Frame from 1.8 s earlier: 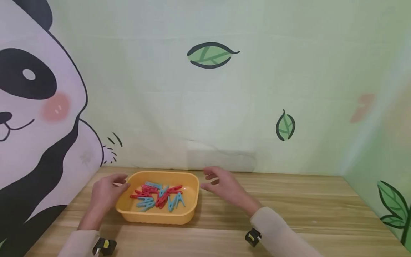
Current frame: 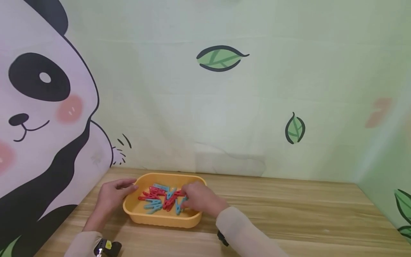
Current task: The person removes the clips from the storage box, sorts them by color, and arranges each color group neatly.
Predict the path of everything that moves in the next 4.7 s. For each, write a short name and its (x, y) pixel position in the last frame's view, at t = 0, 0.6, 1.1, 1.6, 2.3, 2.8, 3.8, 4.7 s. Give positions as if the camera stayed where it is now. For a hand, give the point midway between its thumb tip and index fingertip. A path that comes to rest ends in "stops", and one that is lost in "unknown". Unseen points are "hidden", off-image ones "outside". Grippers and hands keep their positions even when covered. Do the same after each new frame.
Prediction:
blue clothespin: (184, 201) (184, 201) (184, 200) (182, 194) (197, 181) (212, 177) (224, 180) (225, 185)
right hand: (182, 197) (182, 197) (185, 196) (182, 191) (196, 179) (209, 175) (220, 178) (222, 180)

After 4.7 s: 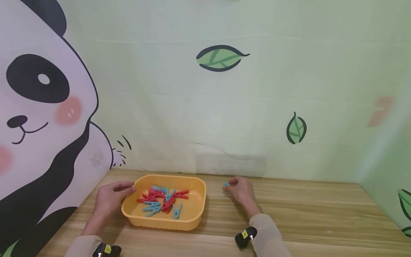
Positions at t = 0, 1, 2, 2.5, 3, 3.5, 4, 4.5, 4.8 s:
blue clothespin: (177, 212) (177, 212) (177, 212) (177, 212) (177, 212) (178, 211) (177, 212) (176, 200) (184, 189)
right hand: (223, 181) (224, 182) (197, 176) (187, 192) (178, 202) (177, 203) (178, 204) (179, 195) (187, 185)

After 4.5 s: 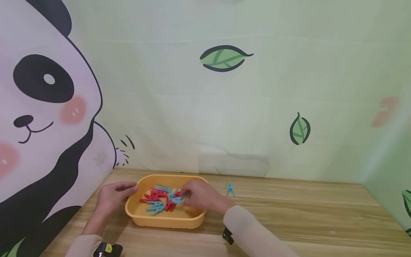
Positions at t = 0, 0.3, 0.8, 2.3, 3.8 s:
blue clothespin: (179, 200) (187, 189) (208, 176) (243, 184) (243, 190)
right hand: (182, 195) (189, 185) (208, 174) (241, 181) (239, 185)

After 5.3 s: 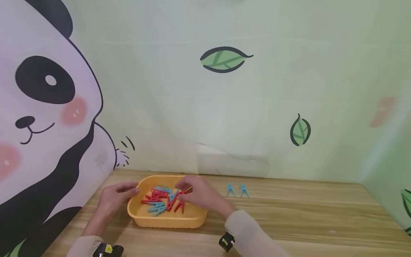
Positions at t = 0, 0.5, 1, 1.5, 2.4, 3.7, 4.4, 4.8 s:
blue clothespin: (158, 210) (158, 210) (158, 210) (156, 211) (156, 209) (203, 185) (237, 179) (247, 181)
right hand: (177, 188) (163, 198) (159, 203) (159, 206) (160, 203) (199, 182) (232, 176) (241, 178)

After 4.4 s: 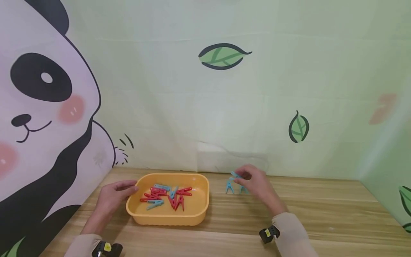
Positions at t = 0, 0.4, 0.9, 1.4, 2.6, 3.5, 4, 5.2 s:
blue clothespin: (236, 176) (246, 178) (255, 185) (256, 190) stops
right hand: (231, 173) (240, 175) (248, 181) (251, 183) (255, 181) (252, 180) (252, 178) (200, 172)

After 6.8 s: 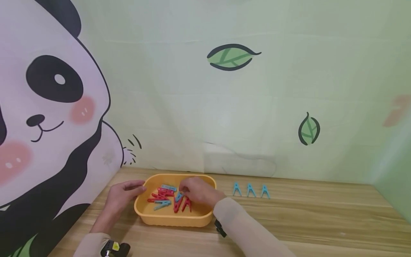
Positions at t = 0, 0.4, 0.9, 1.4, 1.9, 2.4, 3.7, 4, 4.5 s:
blue clothespin: (179, 196) (180, 195) (180, 191) (192, 177) (213, 174) (232, 185) (240, 202) stops
right hand: (181, 188) (181, 189) (182, 187) (191, 174) (211, 172) (226, 182) (238, 196) stops

